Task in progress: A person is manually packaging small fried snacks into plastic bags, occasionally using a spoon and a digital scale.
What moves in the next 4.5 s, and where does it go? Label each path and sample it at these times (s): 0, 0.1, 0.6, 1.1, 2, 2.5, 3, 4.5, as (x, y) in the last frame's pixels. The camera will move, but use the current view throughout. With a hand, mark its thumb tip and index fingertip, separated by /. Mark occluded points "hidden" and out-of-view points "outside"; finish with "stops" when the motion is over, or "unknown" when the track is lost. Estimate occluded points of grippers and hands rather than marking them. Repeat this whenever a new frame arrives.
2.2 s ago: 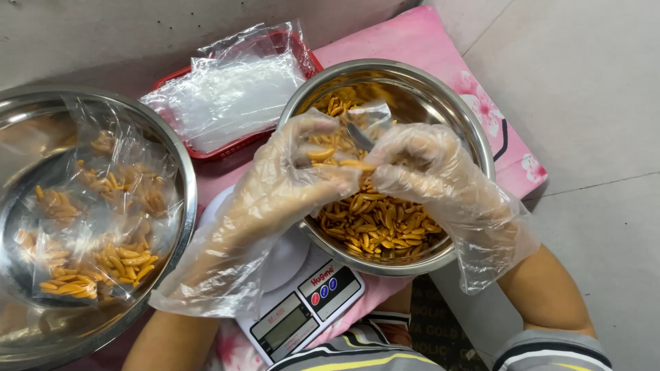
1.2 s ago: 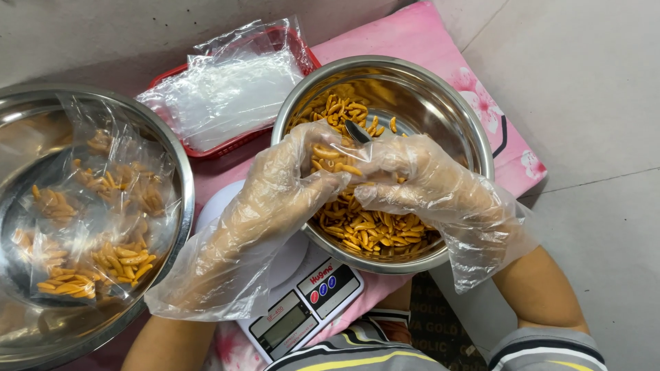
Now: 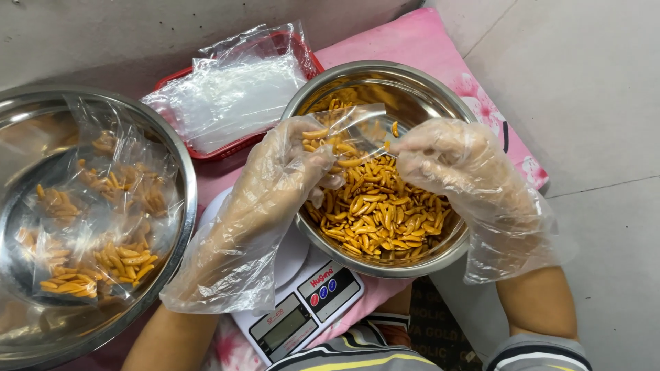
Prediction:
small clear plastic snack bag: (340, 134) (345, 137) (363, 140) (357, 137) (350, 142) (349, 165) (318, 196) (48, 279)
left hand: (332, 153)/(327, 135) (334, 154)/(333, 138) (356, 174)/(354, 147) (347, 162)/(346, 170) (344, 164)/(354, 156) (334, 156)/(335, 162) (306, 187)/(300, 186) outside
right hand: (413, 167)/(394, 146) (400, 155)/(392, 126) (384, 137)/(387, 143) (384, 126)/(384, 95) (371, 145)/(380, 159) (374, 142)/(357, 159) (334, 163)/(323, 173) (68, 260)/(74, 244)

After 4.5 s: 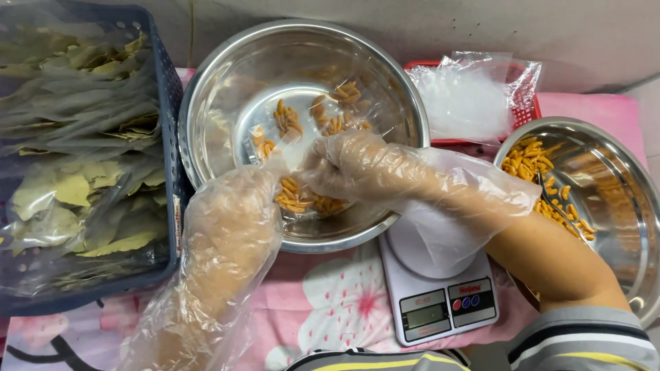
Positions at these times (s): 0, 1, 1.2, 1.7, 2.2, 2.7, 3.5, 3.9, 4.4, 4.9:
small clear plastic snack bag: hidden hidden hidden (494, 110) (598, 158) (650, 244) (640, 249) (630, 252) (651, 258) (644, 257)
left hand: (251, 184)/(267, 158) (475, 125)/(477, 99) (484, 143)/(477, 102) (456, 97)/(454, 102) (548, 154)/(571, 169) outside (654, 237)/(635, 245) (630, 234)/(615, 243) outside outside
right hand: (315, 173)/(307, 162) (530, 111)/(536, 123) (542, 109)/(540, 102) (543, 128)/(539, 116) (636, 171)/(619, 134) (637, 237)/(637, 247) (622, 250)/(648, 249) (628, 265)/(643, 257) (617, 258)/(643, 246) (614, 258)/(624, 244)

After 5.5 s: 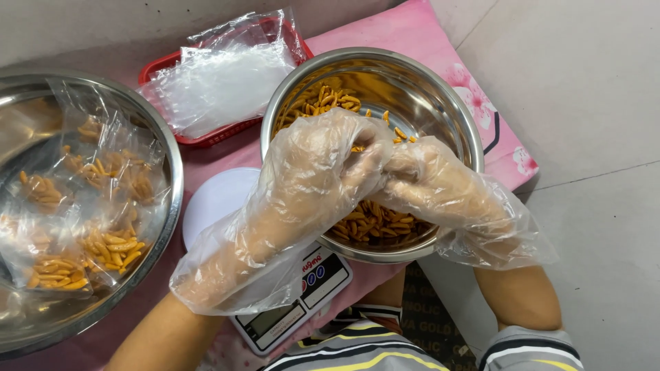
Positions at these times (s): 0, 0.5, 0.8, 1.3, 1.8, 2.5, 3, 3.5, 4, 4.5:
small clear plastic snack bag: (382, 167) (363, 161) (364, 157) (349, 162) (339, 150) (332, 147) (334, 147) (347, 140) (355, 135) (344, 128)
metal spoon: (362, 134) (362, 134) (362, 134) (362, 134) (362, 134) (385, 131) (379, 135) (428, 122) (393, 124) (382, 102)
left hand: (377, 145)/(382, 142) (343, 115)/(359, 89) (384, 131)/(371, 82) (372, 195)/(380, 131) (349, 169)/(347, 137) (341, 169)/(337, 130) (346, 164)/(335, 130) (343, 161)/(334, 107) (358, 161)/(351, 107) (344, 146)/(331, 86)
right hand: (373, 183)/(353, 177) (376, 140)/(354, 145) (381, 128)/(361, 147) (352, 216)/(327, 186) (403, 180)/(384, 141) (395, 145)/(392, 147) (395, 145)/(392, 155) (466, 120)/(461, 125) (427, 131)/(430, 118) (443, 105)/(432, 115)

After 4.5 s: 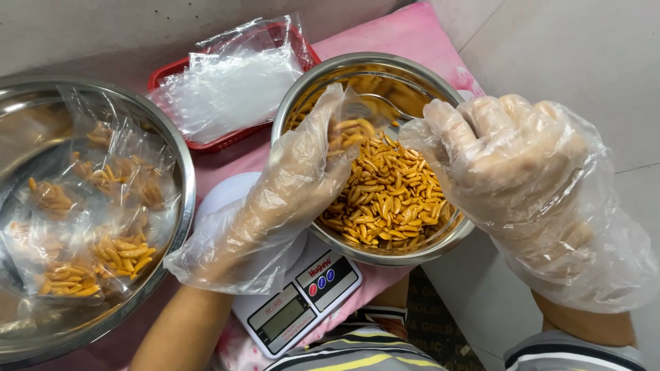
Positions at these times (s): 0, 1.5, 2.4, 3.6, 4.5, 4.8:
small clear plastic snack bag: (351, 132) (348, 139) (339, 150) (334, 129) (351, 136) (349, 138)
metal spoon: (390, 106) (401, 164) stops
left hand: (351, 149)/(337, 90) (343, 164)/(365, 163) (343, 166)/(329, 193) (328, 161)/(344, 153) (342, 144)/(356, 141) (346, 168)/(359, 144)
right hand: (450, 109)/(439, 119) (400, 136)/(429, 115) (356, 166)/(352, 149) (404, 129)/(405, 118) (385, 153)/(370, 133) (390, 146)/(386, 116)

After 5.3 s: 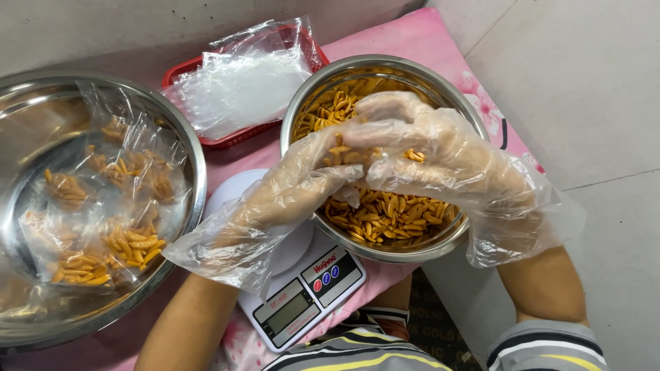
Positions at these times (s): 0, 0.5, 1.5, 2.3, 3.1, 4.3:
small clear plastic snack bag: (351, 149) (340, 151) (367, 123) (358, 125) (360, 138) (340, 166)
left hand: (352, 175)/(374, 134) (374, 175)/(385, 136) (341, 137)/(354, 140) (341, 128)/(341, 135) (348, 128)/(356, 137) (337, 155)/(325, 171)
right hand: (377, 175)/(351, 138) (371, 175)/(343, 150) (406, 125)/(380, 120) (376, 130)/(378, 134) (370, 132)/(366, 133) (338, 112)/(350, 129)

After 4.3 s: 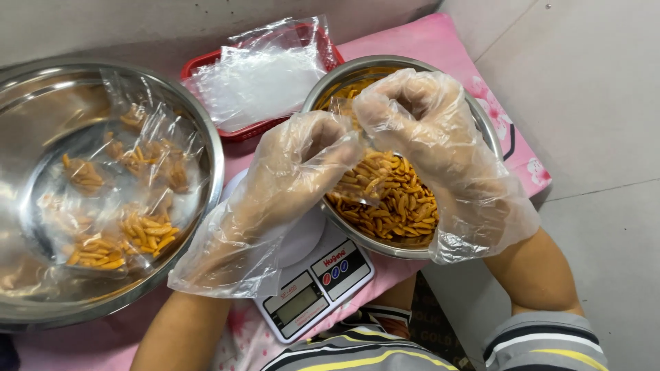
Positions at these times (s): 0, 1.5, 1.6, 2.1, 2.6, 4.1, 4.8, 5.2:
small clear plastic snack bag: (358, 155) (22, 231) (4, 235) (44, 236) hidden hidden (185, 221) (185, 221)
small clear plastic snack bag: hidden hidden hidden hidden hidden (352, 10) (421, 145) (406, 159)
left hand: (356, 143)/(342, 159) (43, 202)/(54, 193) (29, 202)/(36, 188) (85, 196)/(75, 185) (200, 106)/(205, 94) (293, 75)/(244, 22) (411, 131)/(392, 153) (392, 151)/(384, 157)
right hand: (360, 101)/(368, 119) (107, 189)/(140, 196) (94, 187)/(132, 198) (120, 212)/(133, 206) (284, 70)/(295, 82) (376, 20)/(385, 41) (405, 172)/(437, 166) (401, 191)/(409, 164)

